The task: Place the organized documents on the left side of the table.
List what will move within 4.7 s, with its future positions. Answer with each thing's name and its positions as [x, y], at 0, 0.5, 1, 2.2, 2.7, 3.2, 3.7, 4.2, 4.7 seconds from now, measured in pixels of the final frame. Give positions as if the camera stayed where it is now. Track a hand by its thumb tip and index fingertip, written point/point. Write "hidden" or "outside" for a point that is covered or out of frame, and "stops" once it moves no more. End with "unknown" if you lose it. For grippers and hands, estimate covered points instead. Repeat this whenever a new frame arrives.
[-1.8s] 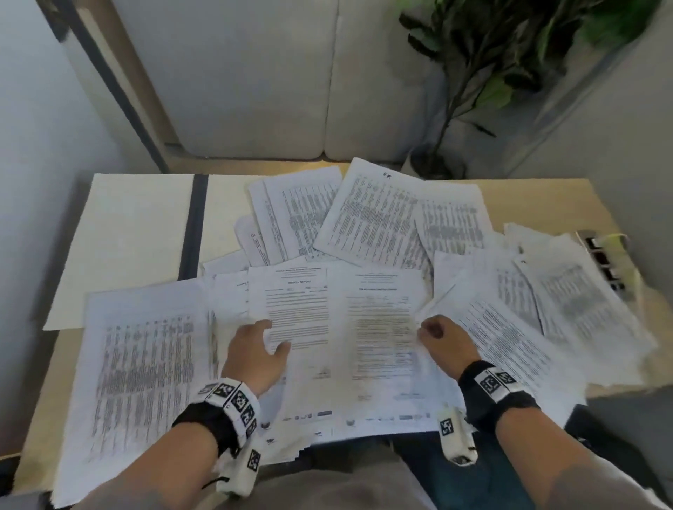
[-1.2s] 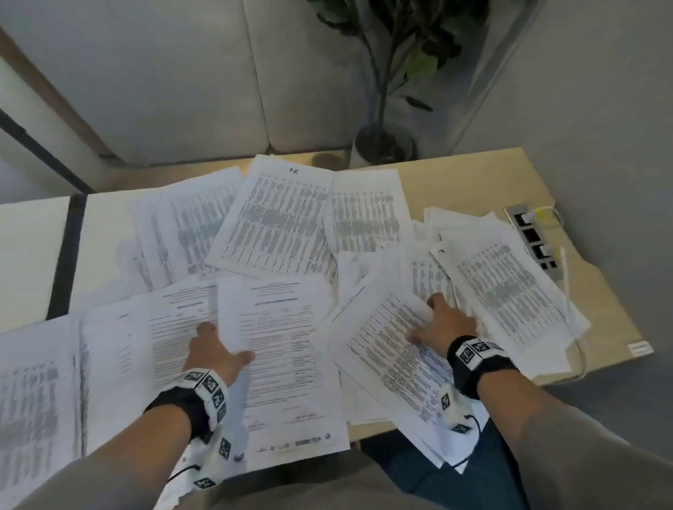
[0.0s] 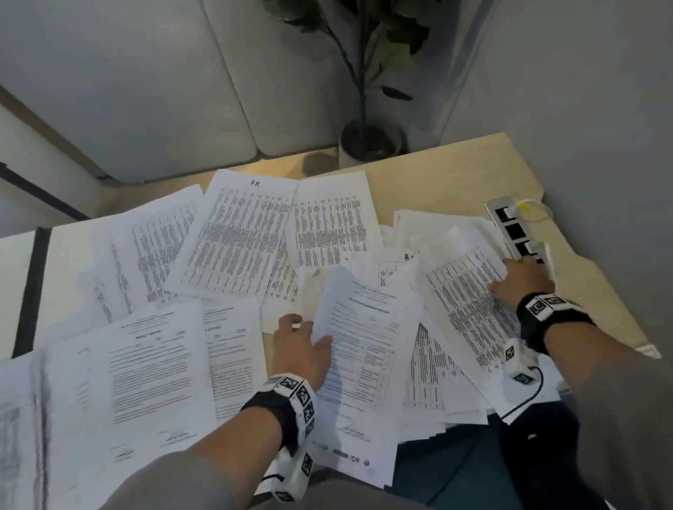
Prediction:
stack of printed forms and documents: [363, 373] [370, 378] [343, 360] [198, 416] [186, 421] [161, 431] [148, 426] [145, 424] [159, 417]
bunch of printed table sheets: [473, 310] [474, 317] [449, 317] [441, 334] [444, 325] [343, 347] [272, 356] [157, 409] [146, 414]
left hand: [327, 334]/[314, 332] [328, 335]/[317, 333] [305, 320]/[295, 310] [153, 398]/[133, 397] [140, 405]/[117, 402] [115, 422]/[95, 422] [102, 422]/[83, 422] [94, 411]/[98, 412] [100, 404]/[94, 397]
right hand: [491, 285]/[508, 265] [496, 295]/[515, 271] [468, 295]/[484, 287] [469, 315]/[484, 296] [464, 297]/[480, 258] [363, 304]/[378, 268] [309, 314]/[320, 289] [204, 362]/[211, 351] [203, 358]/[216, 336]

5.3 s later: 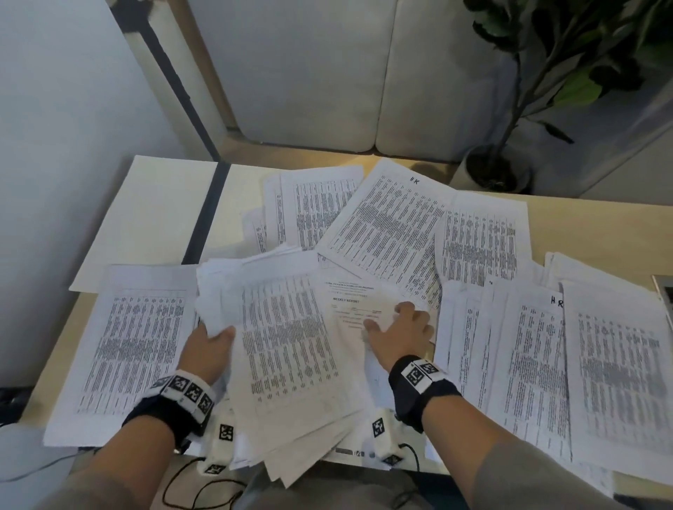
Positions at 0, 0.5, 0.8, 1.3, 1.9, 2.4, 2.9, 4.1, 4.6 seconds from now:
stack of printed forms and documents: [286, 352] [286, 359] [289, 360] [290, 354] [366, 355] [482, 373] [443, 362] [392, 359] [415, 362]
printed letter sheet: [360, 321] [357, 328] [361, 327] [376, 331] [481, 350] hidden hidden hidden hidden
bunch of printed table sheets: [620, 379] [620, 379] [620, 379] [620, 379] [620, 379] [620, 379] [605, 372] outside [538, 385]
left hand: [233, 331]/[225, 324] [236, 341]/[227, 334] [237, 340]/[228, 333] [244, 333]/[234, 323] [323, 311]/[307, 298] [452, 316]/[427, 302] [406, 317]/[386, 289] [364, 302]/[351, 287] [373, 318]/[373, 323]
right hand: [368, 323]/[395, 311] [366, 334]/[390, 303] [384, 329]/[387, 296] [404, 316]/[404, 302] [528, 335]/[524, 324] [549, 362]/[541, 335] [615, 377]/outside outside [581, 393]/[596, 391]

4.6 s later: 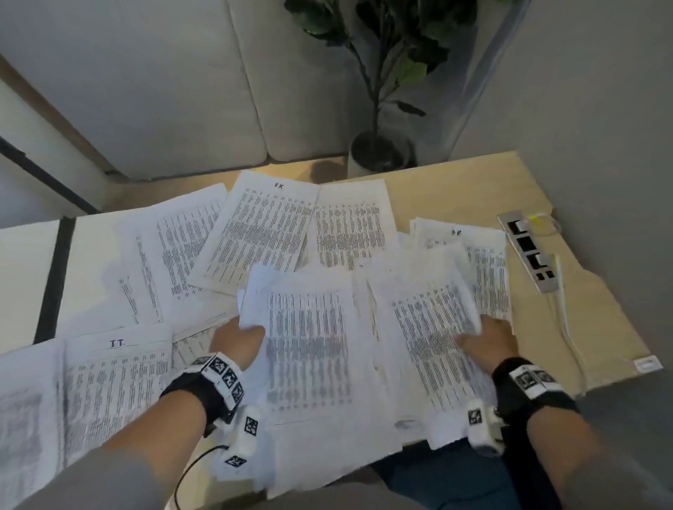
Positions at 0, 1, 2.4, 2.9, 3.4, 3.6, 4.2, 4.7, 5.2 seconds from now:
stack of printed forms and documents: [307, 363] [255, 359] [251, 359] [253, 370] [217, 282] [220, 307] [199, 328] [211, 294] [226, 303]
bunch of printed table sheets: [431, 342] [425, 315] hidden hidden hidden hidden hidden hidden hidden
left hand: [256, 334]/[255, 340] [199, 337]/[191, 326] [185, 364]/[137, 347] [206, 370]/[197, 365] [137, 329]/[95, 301] [161, 332]/[140, 312] [131, 333]/[122, 310] [162, 310]/[160, 292] [166, 336]/[148, 305]
right hand: [457, 339]/[470, 332] [453, 316]/[455, 302] [280, 333]/[303, 296] [278, 340]/[282, 326] [269, 298]/[263, 277] [270, 310]/[264, 287] [258, 320]/[260, 290] [259, 299]/[261, 284] [270, 318]/[275, 282]

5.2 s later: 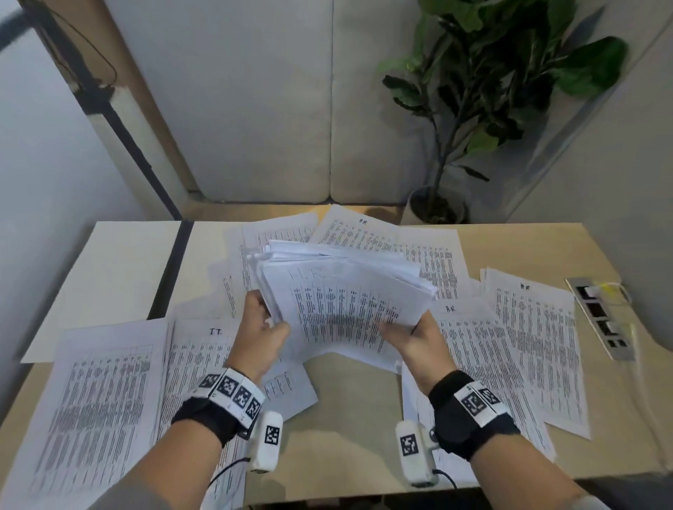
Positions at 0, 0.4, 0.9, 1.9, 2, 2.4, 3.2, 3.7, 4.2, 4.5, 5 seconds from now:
stack of printed forms and documents: [343, 307] [340, 296] [343, 311] [346, 307] [345, 304] [344, 297] [345, 296] [345, 292] [342, 302] [342, 298] [340, 295]
left hand: [289, 326]/[283, 296] [296, 319]/[290, 283] [294, 306]/[286, 281] [289, 274]/[298, 251] [286, 270]/[286, 245] [280, 257]/[280, 248] [282, 269]/[305, 233] [286, 290]/[275, 254] [288, 310]/[277, 281] [296, 317]/[284, 287] [302, 319]/[291, 293]
right hand: [378, 327]/[384, 297] [383, 324]/[384, 287] [385, 322]/[389, 286] [409, 284]/[402, 252] [411, 280]/[408, 247] [386, 269]/[383, 251] [400, 275]/[392, 240] [404, 285]/[406, 236] [391, 304]/[391, 268] [392, 315]/[390, 276] [385, 323]/[377, 288]

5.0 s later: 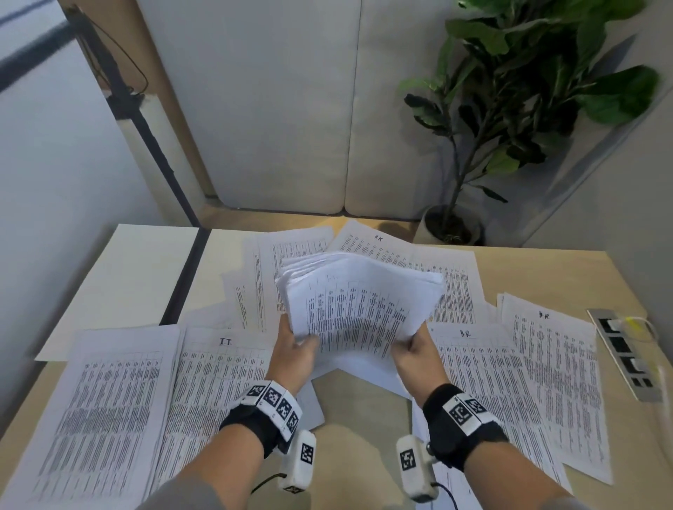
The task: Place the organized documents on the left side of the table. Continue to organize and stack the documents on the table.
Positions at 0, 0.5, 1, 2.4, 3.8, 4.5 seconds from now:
stack of printed forms and documents: [355, 315] [343, 319] [197, 401] [113, 426] [103, 410] [103, 410]
paper stack marked IT: [210, 400] [210, 400] [210, 400] [210, 400] [206, 425] [260, 425]
left hand: [314, 337]/[305, 309] [301, 330]/[297, 308] [143, 398]/[143, 391] [59, 400]/[54, 390] [162, 409]/[159, 365] [186, 381]/[191, 362]
right hand: [399, 347]/[392, 310] [390, 332]/[381, 313] [237, 390]/[231, 376] [142, 385]/[181, 355] [254, 399]/[256, 397] [196, 416]/[197, 377]

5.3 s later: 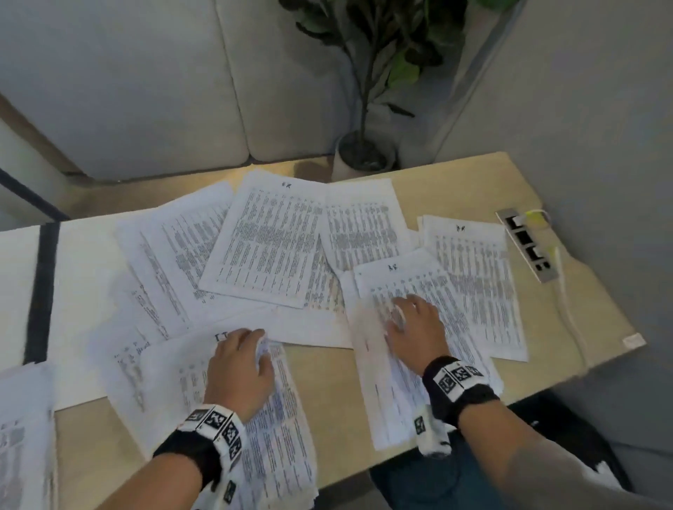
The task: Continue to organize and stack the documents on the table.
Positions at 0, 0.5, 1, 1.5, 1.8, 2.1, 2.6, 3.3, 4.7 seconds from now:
paper stack marked IT: [237, 415] [238, 391] [212, 389] [196, 419] [196, 418] hidden hidden hidden hidden
paper stack marked TASK LIST: hidden [370, 365] [338, 376] [299, 399] [300, 393] [289, 396] [279, 393] [288, 401] [268, 412]
paper stack marked HR: [421, 336] [419, 336] [458, 294] [463, 290] [473, 294] [473, 284] [407, 282] [357, 280] [438, 309]
table sheet marked HR: [475, 286] [475, 286] [494, 239] hidden hidden hidden hidden hidden hidden
printed table sheet: [363, 226] [363, 226] [363, 226] [363, 226] [363, 226] [363, 226] [363, 226] [371, 211] hidden
left hand: [266, 355]/[260, 330] [360, 314]/[353, 310] [272, 343]/[267, 349] [218, 397]/[200, 399] [223, 401]/[213, 410] [201, 412]/[187, 399] [179, 396]/[175, 377] [202, 399]/[185, 404] [166, 408]/[172, 411]
right hand: [388, 322]/[394, 301] [441, 315]/[459, 287] [479, 278]/[501, 269] [482, 283]/[510, 254] [497, 278]/[494, 268] [497, 270]/[492, 256] [427, 257]/[423, 247] [377, 253]/[375, 241] [460, 290]/[475, 277]

